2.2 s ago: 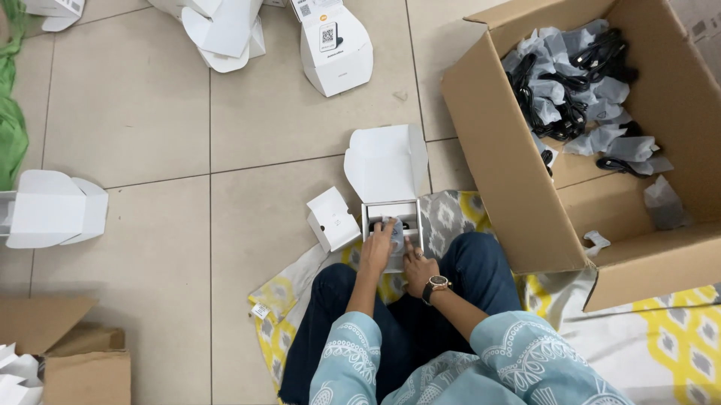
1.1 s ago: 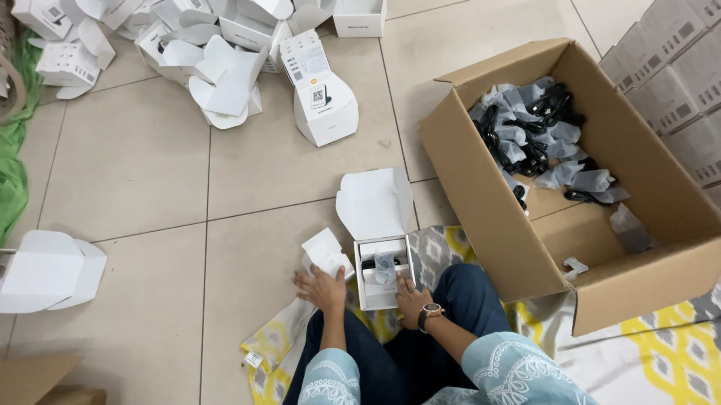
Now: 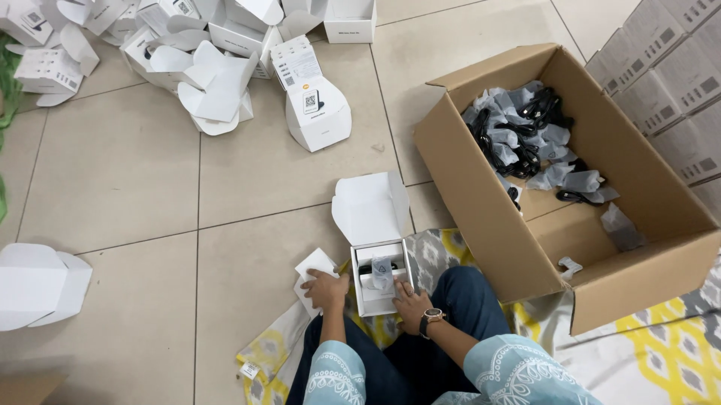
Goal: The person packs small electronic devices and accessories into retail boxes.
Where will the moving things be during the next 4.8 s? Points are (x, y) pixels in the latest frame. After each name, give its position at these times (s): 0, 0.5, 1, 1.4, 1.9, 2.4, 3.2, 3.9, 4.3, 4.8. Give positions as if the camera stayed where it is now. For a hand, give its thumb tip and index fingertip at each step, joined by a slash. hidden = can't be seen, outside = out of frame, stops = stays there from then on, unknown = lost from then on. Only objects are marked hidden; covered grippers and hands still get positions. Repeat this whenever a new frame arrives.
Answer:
white folded cardboard insert: (317, 278) (277, 277) (373, 285) (383, 295) (392, 310) (388, 298) (388, 289) stops
left hand: (348, 276)/(305, 272) (285, 294)/(267, 283) (374, 308)/(358, 296) (375, 312)/(356, 300) (373, 323)/(351, 291) (357, 305)/(356, 283) (362, 274)/(358, 258) (364, 265)/(353, 262) (367, 264)/(349, 264) (369, 264)/(345, 264)
right hand: (399, 328)/(395, 299) (393, 311)/(389, 296) (405, 306)/(404, 288) (396, 347)/(405, 285) (429, 317)/(412, 292) (416, 262)/(402, 262) (417, 268)/(412, 255) (394, 269)/(404, 246) (389, 277)/(401, 248) (395, 290)/(410, 256)

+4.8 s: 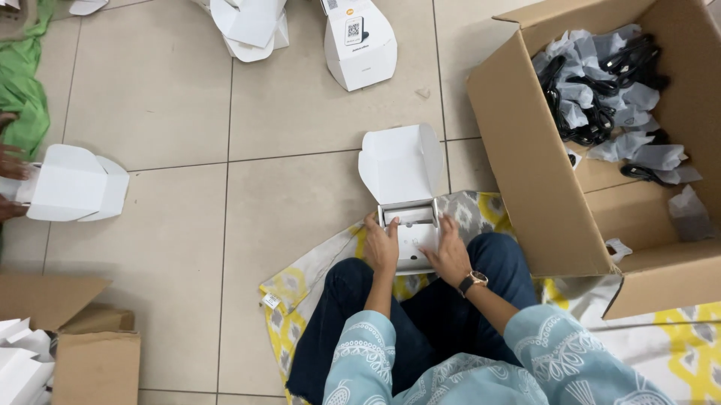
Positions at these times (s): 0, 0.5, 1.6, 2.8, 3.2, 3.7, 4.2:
white folded cardboard insert: (413, 242) (414, 244) (414, 226) (412, 230) (410, 228) stops
left hand: (397, 218)/(371, 216) (403, 225)/(392, 218) (409, 245)/(413, 205) (392, 225)/(392, 204) (391, 220)/(389, 208) (400, 230)/(396, 205) (397, 234)/(396, 203)
right hand: (421, 249)/(443, 216) (431, 245)/(434, 225) (426, 263)/(437, 217) (436, 248)/(437, 211) stops

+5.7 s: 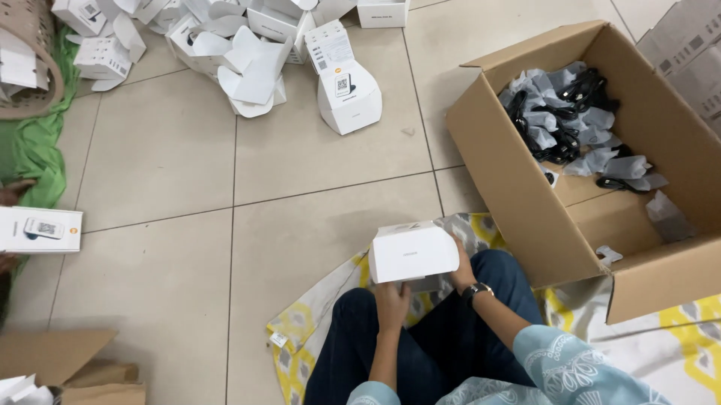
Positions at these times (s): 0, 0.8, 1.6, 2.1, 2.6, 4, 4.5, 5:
white retail box with hinged lid: (412, 254) (429, 257) (414, 271) stops
left hand: (405, 284)/(397, 276) (421, 291)/(412, 272) (413, 289)/(387, 285) (414, 289)/(407, 301) (415, 286)/(402, 285) (407, 292)/(390, 285) (411, 292)/(391, 282) (417, 298)/(403, 288)
right hand: (442, 251)/(446, 234) (441, 283)/(436, 274) (427, 284)/(445, 266) (428, 280)/(439, 283) (430, 272)/(442, 273) (436, 290)/(440, 272) (437, 288)/(438, 274) (434, 292)/(452, 276)

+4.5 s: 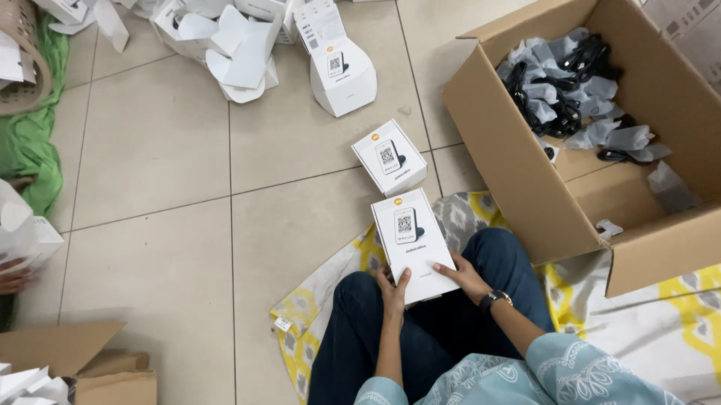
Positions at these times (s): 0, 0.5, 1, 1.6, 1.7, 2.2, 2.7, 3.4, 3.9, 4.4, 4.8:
white retail box with hinged lid: (413, 245) (412, 247) (405, 242) (492, 229) (587, 262) (680, 368) stops
white retail box with hinged lid: (389, 158) (389, 158) (389, 158) (389, 158) (389, 158) (389, 158) (389, 158) (368, 167) (360, 172) (393, 255) (404, 263)
left hand: (408, 270)/(389, 262) (415, 276)/(400, 268) (387, 264)/(398, 266) (502, 283)/(480, 243) (608, 315)/(585, 262) (587, 366)/(578, 340) (423, 280)/(420, 273) (408, 181)/(354, 177) (389, 182)/(336, 180) (343, 292)/(371, 263) (347, 298)/(369, 277)
right hand: (434, 265)/(435, 252) (431, 269)/(449, 253) (438, 249)/(436, 259) (561, 295)/(558, 267) (655, 341)/(660, 316) (654, 395)/(636, 393) (448, 273)/(452, 249) (435, 294)/(438, 254) (435, 293)/(433, 255) (443, 252)/(438, 245) (433, 260)/(419, 244)

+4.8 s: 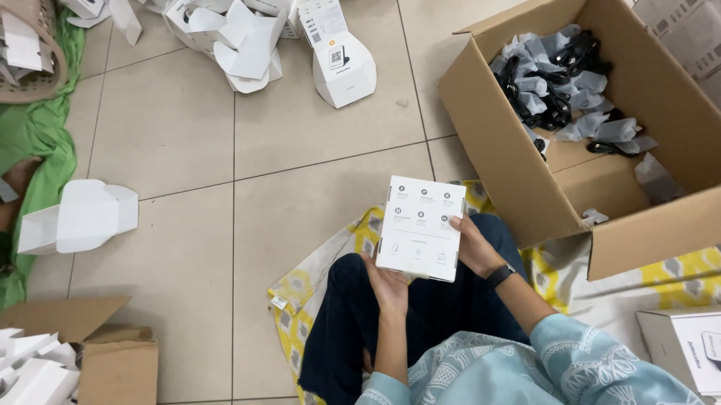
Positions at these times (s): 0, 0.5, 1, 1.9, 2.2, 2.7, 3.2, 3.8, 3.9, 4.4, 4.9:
white retail box with hinged lid: (421, 228) (425, 215) (413, 195) (411, 220) stops
white folded cardboard insert: hidden hidden hidden hidden hidden (416, 204) (415, 212) stops
left hand: (366, 257)/(387, 241) (405, 257)/(394, 238) (379, 255)/(377, 241) (420, 247)/(425, 238) (422, 235)/(425, 227) (410, 166)/(402, 159) (413, 226)/(400, 196) (424, 241)/(424, 241) (426, 241)/(427, 240) (421, 238)/(425, 228) (414, 226)/(407, 221)
right hand: (450, 221)/(437, 209) (454, 219)/(452, 202) (458, 194)/(436, 193) (424, 269)/(417, 251) (430, 260)/(423, 242) (431, 276)/(420, 232) (429, 276)/(419, 236) (422, 263)/(420, 251) (421, 263)/(421, 255) (421, 261)/(422, 254) (419, 270)/(424, 247)

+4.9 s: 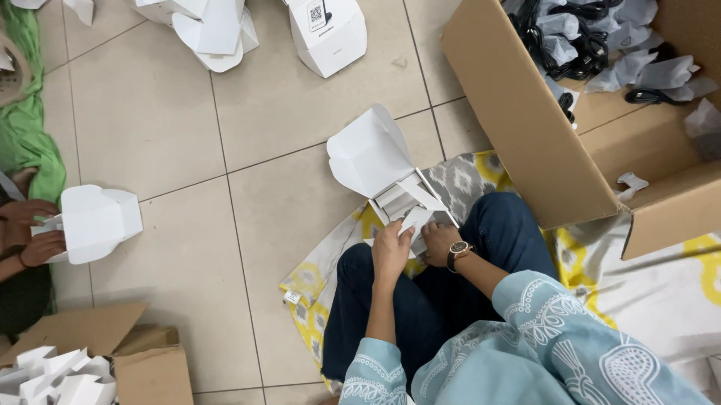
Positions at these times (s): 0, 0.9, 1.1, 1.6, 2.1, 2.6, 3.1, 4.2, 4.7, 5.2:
left hand: (411, 228)/(404, 222) (419, 227)/(415, 220) (419, 224)/(416, 216) (421, 220)/(413, 204) (443, 213)/(430, 212) (401, 227)/(373, 218) (411, 251)/(396, 234) (394, 237)/(388, 224) (414, 218)/(412, 219) (409, 218)/(408, 217)
right hand: (424, 263)/(428, 236) (426, 267)/(421, 254) (431, 273)/(419, 246) (433, 280)/(410, 247) (427, 285)/(417, 249) (450, 228)/(464, 212) (438, 229)/(452, 205) (432, 222)/(435, 209) (430, 244)/(446, 222) (438, 266)/(428, 239)

